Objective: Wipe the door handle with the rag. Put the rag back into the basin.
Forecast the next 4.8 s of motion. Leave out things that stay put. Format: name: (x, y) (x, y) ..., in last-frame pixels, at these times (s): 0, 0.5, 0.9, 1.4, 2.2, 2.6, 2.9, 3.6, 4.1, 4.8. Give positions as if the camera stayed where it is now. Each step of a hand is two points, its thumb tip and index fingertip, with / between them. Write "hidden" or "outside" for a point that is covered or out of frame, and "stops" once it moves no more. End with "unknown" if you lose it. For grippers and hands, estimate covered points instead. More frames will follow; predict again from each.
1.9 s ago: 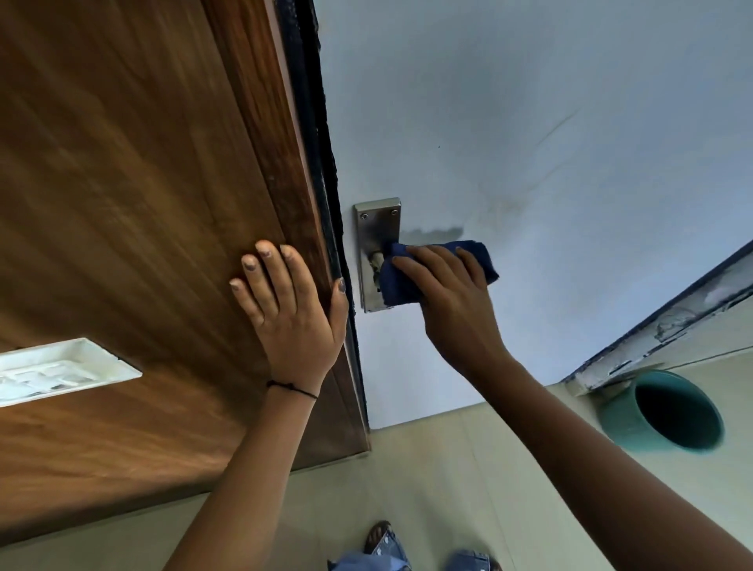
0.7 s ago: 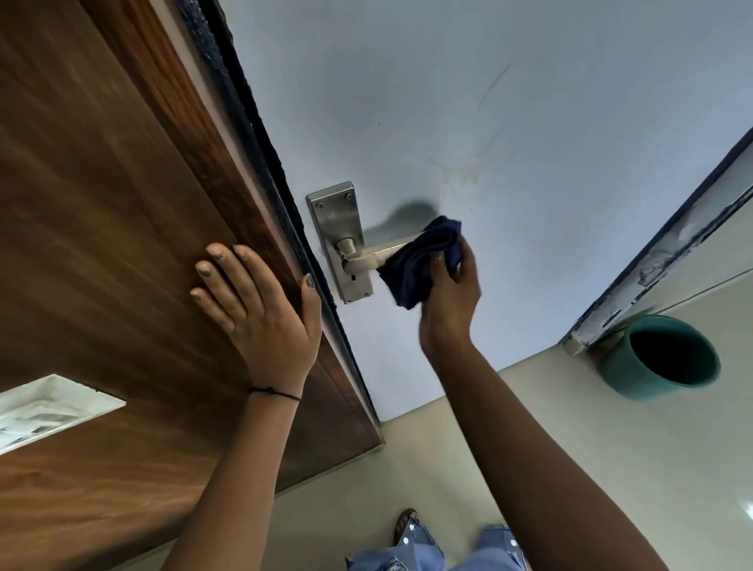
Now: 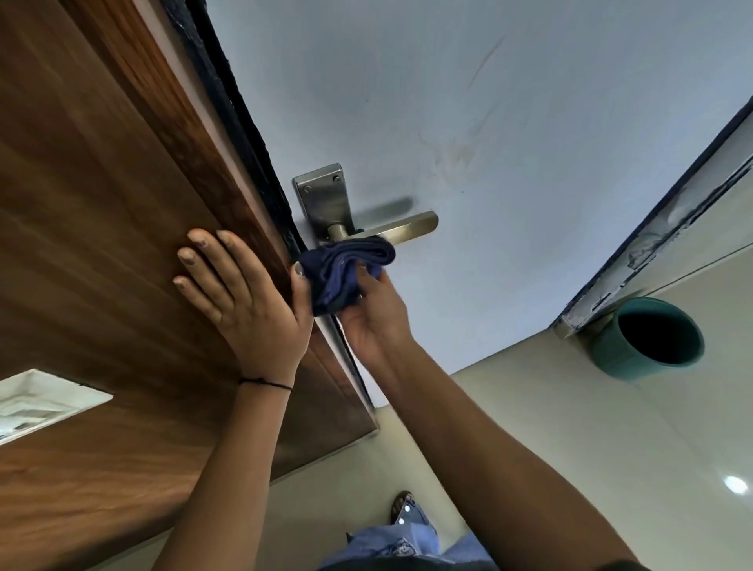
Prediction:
dark blue rag: (344, 272) (352, 273) (390, 257) (390, 282) (341, 256) (334, 259) (398, 237) (371, 273) (732, 293) outside
left hand: (286, 260)/(212, 233) (288, 259)/(213, 230) (291, 260)/(214, 231) (291, 261)/(216, 233) (291, 260)/(218, 231) (291, 261)/(218, 232) (289, 261)/(220, 234) (287, 260)/(212, 229) (719, 254)/(707, 264) outside
right hand: (348, 277)/(342, 261) (365, 267)/(362, 260) (402, 246)/(404, 248) (404, 270)/(418, 255) (352, 265)/(338, 233) (348, 259)/(333, 239) (405, 243)/(389, 215) (382, 273)/(357, 253) outside/(736, 264) outside

